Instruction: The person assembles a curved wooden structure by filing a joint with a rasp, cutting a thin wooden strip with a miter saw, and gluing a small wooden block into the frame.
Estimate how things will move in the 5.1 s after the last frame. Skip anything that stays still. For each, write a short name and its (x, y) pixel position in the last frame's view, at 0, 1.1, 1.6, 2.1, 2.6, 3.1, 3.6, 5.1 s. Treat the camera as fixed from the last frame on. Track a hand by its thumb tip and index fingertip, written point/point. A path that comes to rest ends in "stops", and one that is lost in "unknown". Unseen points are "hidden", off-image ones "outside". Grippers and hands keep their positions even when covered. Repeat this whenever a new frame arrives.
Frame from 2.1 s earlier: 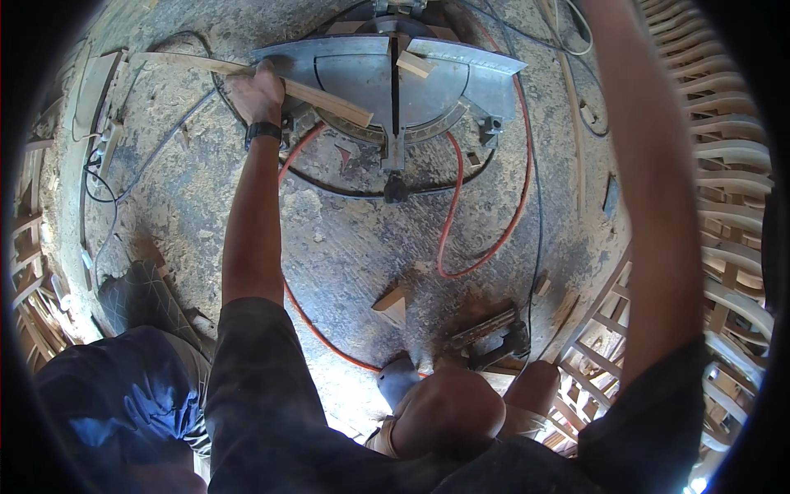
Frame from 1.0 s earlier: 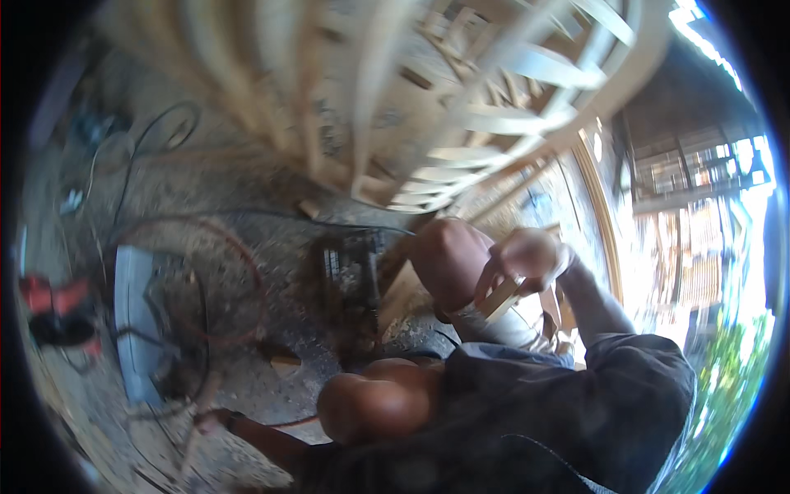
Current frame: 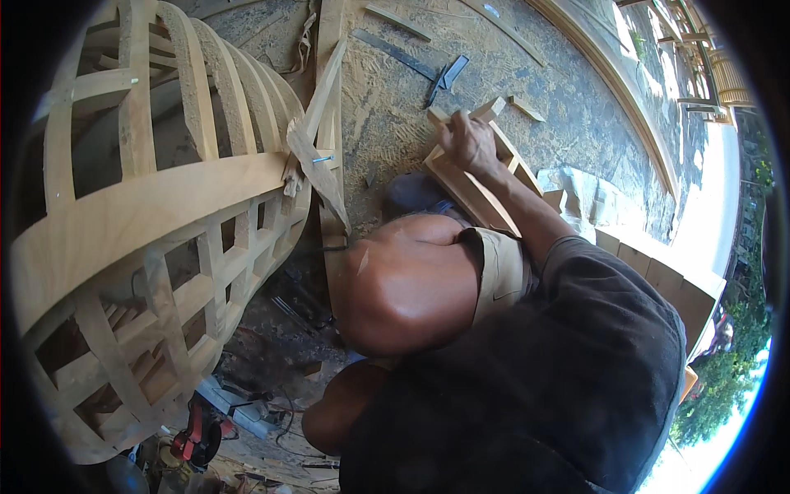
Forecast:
small wooden block: (441, 119) hidden (479, 97) (480, 104) (452, 109) outside (205, 11) (200, 82)
wooden drawer box: (484, 180) (573, 128) (526, 160) (502, 150) hidden hidden hidden hidden
left hand: (327, 242)/(325, 250) (393, 182)/(394, 192) (388, 188)/(391, 198) (338, 392)/(341, 390) (354, 425)/(347, 413) (465, 406)/(322, 379) unknown
right hand: (442, 125)/(454, 121) (594, 52)/(601, 62) (484, 100)/(489, 101) (486, 104)/(488, 101) (458, 108)/(458, 107) outside (435, 5)/outside (212, 78)/(195, 84)

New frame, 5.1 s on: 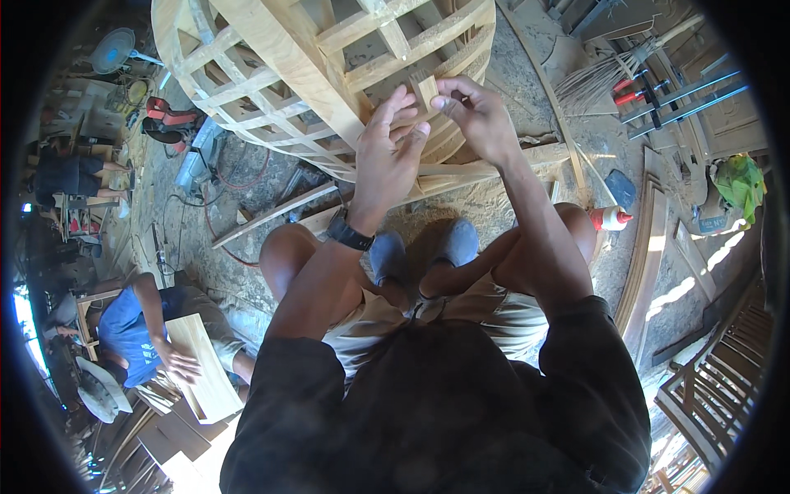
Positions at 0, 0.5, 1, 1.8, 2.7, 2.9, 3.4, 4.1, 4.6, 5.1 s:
small wooden block: (427, 95) (416, 86) (422, 83) (425, 79) (414, 76) (419, 75) (419, 59) stops
left hand: (423, 123)/(408, 89) (421, 107)/(396, 82) (419, 89)/(413, 82) (396, 106)/(383, 87) (406, 63)/(406, 68) (406, 84)/(398, 82) (277, 113)/(258, 98) (287, 153)/(278, 130) (203, 250)/(200, 221) (254, 338)/(244, 329)
right hand: (434, 100)/(431, 88) (421, 87)/(419, 76) (432, 81)/(427, 65) (432, 85)/(421, 68) (418, 81)/(408, 69) (429, 74)/(424, 58) (483, 63)/(480, 51) (416, 95)/(426, 70) (418, 73)/(432, 68) (406, 75)/(420, 58)

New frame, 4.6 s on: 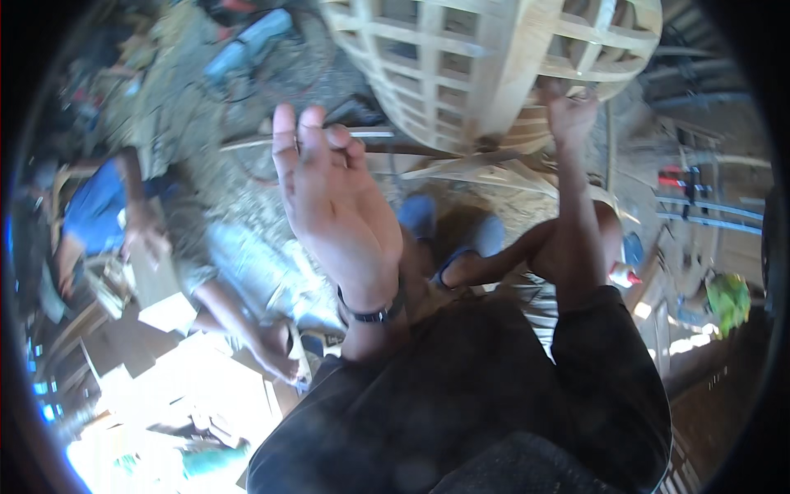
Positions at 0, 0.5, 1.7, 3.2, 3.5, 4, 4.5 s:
small wooden block: (588, 58) (588, 58) (588, 58) (594, 115) (605, 154) (596, 159) (569, 144)
white glue bottle with red nozzle: (623, 275) (623, 275) (623, 275) (667, 239) hidden (702, 116) (645, 90)
left hand: (302, 143)/(295, 105) (273, 272)/(259, 257) (351, 168)/(347, 158) (614, 131)/(599, 110) (618, 175)/(612, 140) (602, 178)/(594, 147) (579, 158)/(566, 129)
right hand: (548, 78)/(557, 80) (535, 73)/(546, 64) (581, 140)/(586, 134) (681, 258)/(682, 239) unknown

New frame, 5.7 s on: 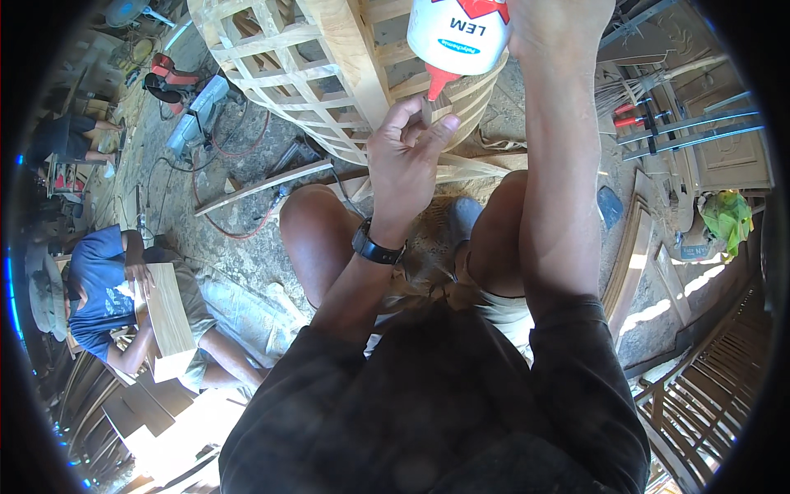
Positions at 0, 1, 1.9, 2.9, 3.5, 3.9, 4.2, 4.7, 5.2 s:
small wooden block: (436, 110) (433, 109) (421, 105) (390, 86) (378, 90) (363, 86) (353, 83) (440, 80) (415, 61)
white glue bottle with red nozzle: (462, 21) (460, 22) (479, 18) (508, 1) (484, 8) (642, 129) (607, 214) (577, 232) (580, 230)
left hand: (454, 118)/(441, 101) (448, 120)/(434, 96) (439, 114)/(421, 81) (360, 101)/(396, 72) (352, 102)/(379, 73) (317, 105)/(334, 94) (345, 89)/(350, 73) (452, 91)/(440, 83) (426, 69)/(414, 68)

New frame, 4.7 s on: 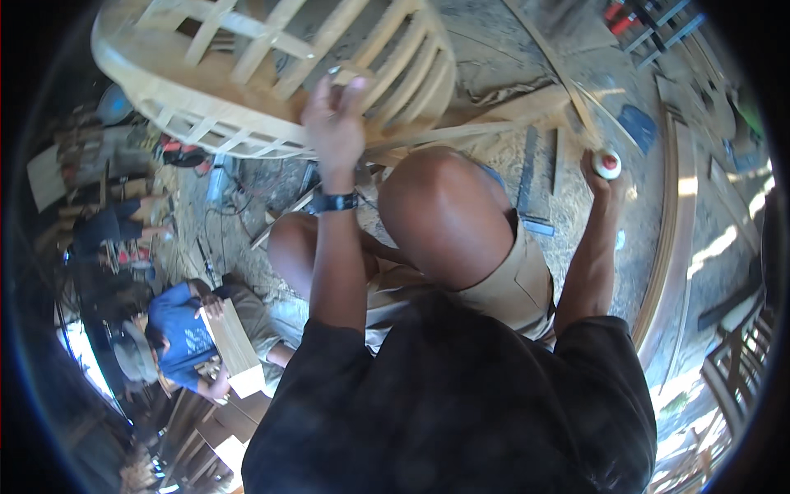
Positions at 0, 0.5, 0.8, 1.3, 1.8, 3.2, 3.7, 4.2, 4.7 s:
small wooden block: (348, 77) (326, 70) (328, 68) (328, 66) (329, 70) (327, 67) (314, 71) (321, 72) (336, 68)
white glue bottle with red nozzle: (605, 164) (609, 161) (606, 161) (610, 161) (606, 161) (605, 159) (601, 156) (611, 151) (608, 147)
short wooden stick: (553, 161) (553, 161) (553, 161) (553, 161) (553, 161) (553, 161) (553, 161) (553, 161) (554, 135)
left hand: (360, 82)/(350, 79) (336, 72)/(329, 76) (342, 73)/(336, 74) (339, 69)/(335, 83) (339, 71)/(336, 78) (336, 71)/(333, 84) (323, 70)/(315, 76) (315, 71)/(310, 75) (335, 81)/(320, 69)
right hand: (616, 159)/(605, 150) (612, 157)/(598, 151) (612, 157)/(599, 151) (615, 156)/(604, 150) (615, 155)/(605, 151) (612, 155)/(602, 150) (613, 159)/(603, 151) (591, 148)/(613, 161) (552, 149)/(559, 147)

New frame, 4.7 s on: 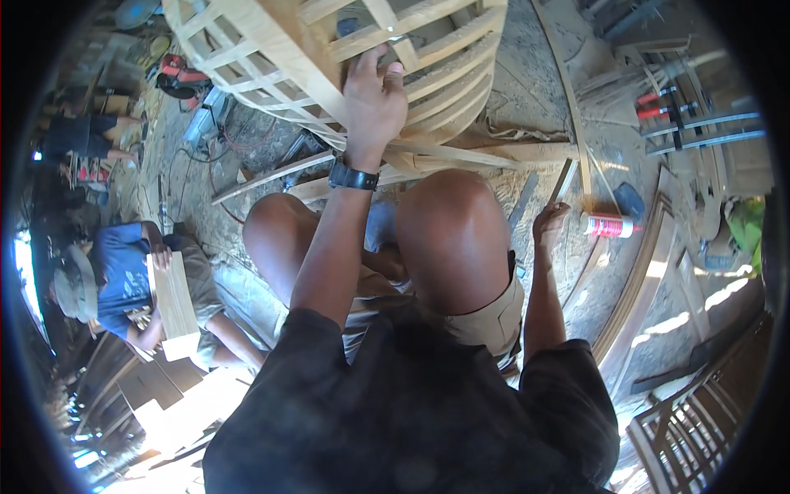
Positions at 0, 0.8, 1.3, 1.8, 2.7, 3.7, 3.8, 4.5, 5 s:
short wooden stick: (558, 193) (435, 110) (496, 139) (442, 83) (481, 120) (419, 128) (419, 129) (438, 126) (427, 120)
left hand: (397, 65)/(385, 47) (404, 79)/(386, 45) (325, 72)/(286, 39) (311, 31)/(239, 26) (329, 38)/(256, 35) (425, 74)/(454, 68) (426, 74)/(457, 69) (391, 108)/(402, 107) (343, 46)/(287, 34)
right hand: (548, 203)/(555, 202) (473, 96)/(510, 66) (650, 291)/(572, 219) (559, 200)/(501, 184) (675, 242)/(633, 199) (485, 154)/(488, 134) (486, 150)/(489, 132) (496, 149)/(501, 138) (483, 141)/(486, 130)

